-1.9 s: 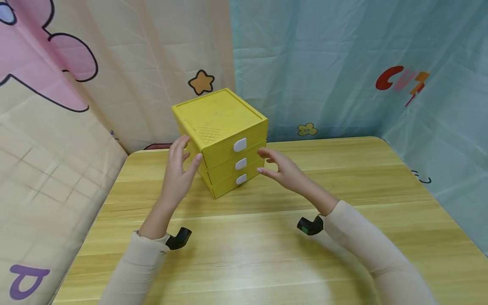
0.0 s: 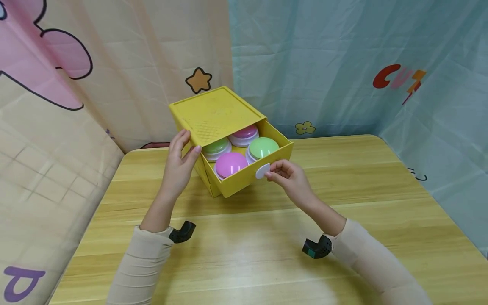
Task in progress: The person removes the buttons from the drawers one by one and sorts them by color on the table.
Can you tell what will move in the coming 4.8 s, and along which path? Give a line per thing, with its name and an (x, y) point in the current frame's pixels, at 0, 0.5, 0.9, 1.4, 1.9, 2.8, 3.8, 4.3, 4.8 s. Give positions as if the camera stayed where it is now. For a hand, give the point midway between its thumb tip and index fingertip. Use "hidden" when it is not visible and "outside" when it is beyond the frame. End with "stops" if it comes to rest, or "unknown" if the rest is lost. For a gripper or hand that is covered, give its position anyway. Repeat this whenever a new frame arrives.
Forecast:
yellow drawer with white handle: (249, 161) (255, 167) stops
green dome button: (263, 150) (263, 150) (263, 150) (263, 150) (263, 150) (263, 150) (273, 161) (311, 156) (356, 185)
right hand: (266, 173) (280, 189) (286, 196) (287, 199) (287, 197) (279, 164) (274, 160) (316, 155) (358, 183)

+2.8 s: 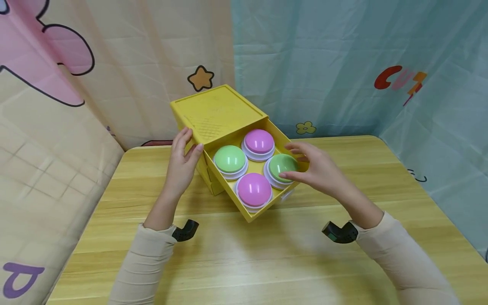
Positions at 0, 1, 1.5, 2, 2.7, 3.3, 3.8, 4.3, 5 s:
green dome button: (282, 169) (280, 160) (319, 156) (359, 185) (354, 207) stops
right hand: (281, 163) (276, 159) (319, 155) (359, 183) (354, 203) (354, 199) (335, 181) (290, 167) (255, 184)

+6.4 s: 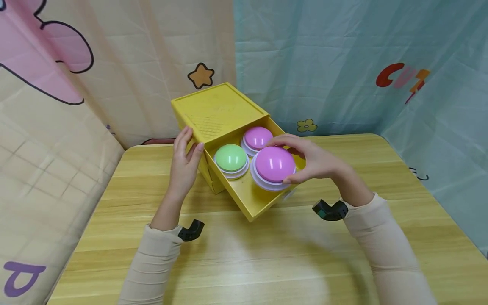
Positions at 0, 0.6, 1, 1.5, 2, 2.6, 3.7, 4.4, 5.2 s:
pink dome button: (273, 167) (331, 188) (356, 213) (371, 243) (380, 255) stops
right hand: (274, 165) (333, 188) (360, 212) (377, 241) (383, 252) (386, 233) (288, 147) (254, 137) (255, 139)

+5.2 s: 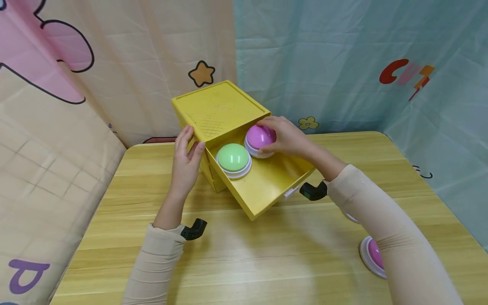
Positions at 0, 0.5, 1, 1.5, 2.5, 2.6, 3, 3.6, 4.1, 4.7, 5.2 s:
pink dome button: (260, 140) (278, 135) (325, 150) (389, 189) (435, 247) stops
right hand: (256, 138) (277, 133) (328, 151) (393, 189) (445, 239) (446, 240) (448, 231) (391, 180) (314, 154) (249, 144) (236, 153)

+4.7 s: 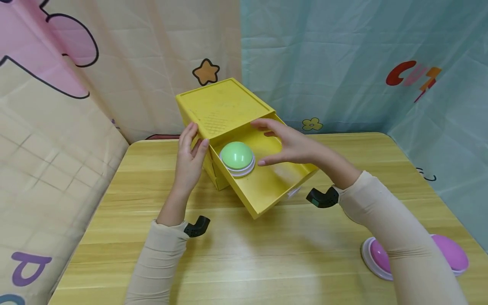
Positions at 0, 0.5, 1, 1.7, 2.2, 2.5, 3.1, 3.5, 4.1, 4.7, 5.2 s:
green dome button: (237, 158) (237, 158) (239, 160) (263, 150) (326, 144) (358, 150) (401, 192) (406, 208) stops
right hand: (254, 143) (240, 152) (235, 159) (261, 149) (327, 142) (358, 149) (401, 185) (409, 200) (400, 188) (314, 191) (295, 194)

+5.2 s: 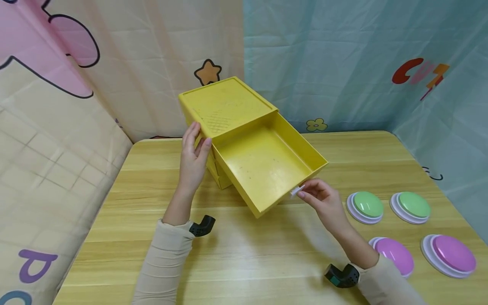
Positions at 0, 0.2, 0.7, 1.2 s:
yellow drawer with white handle: (269, 164) (268, 159) (256, 148) hidden
right hand: (299, 193) (297, 187) (273, 159) unknown

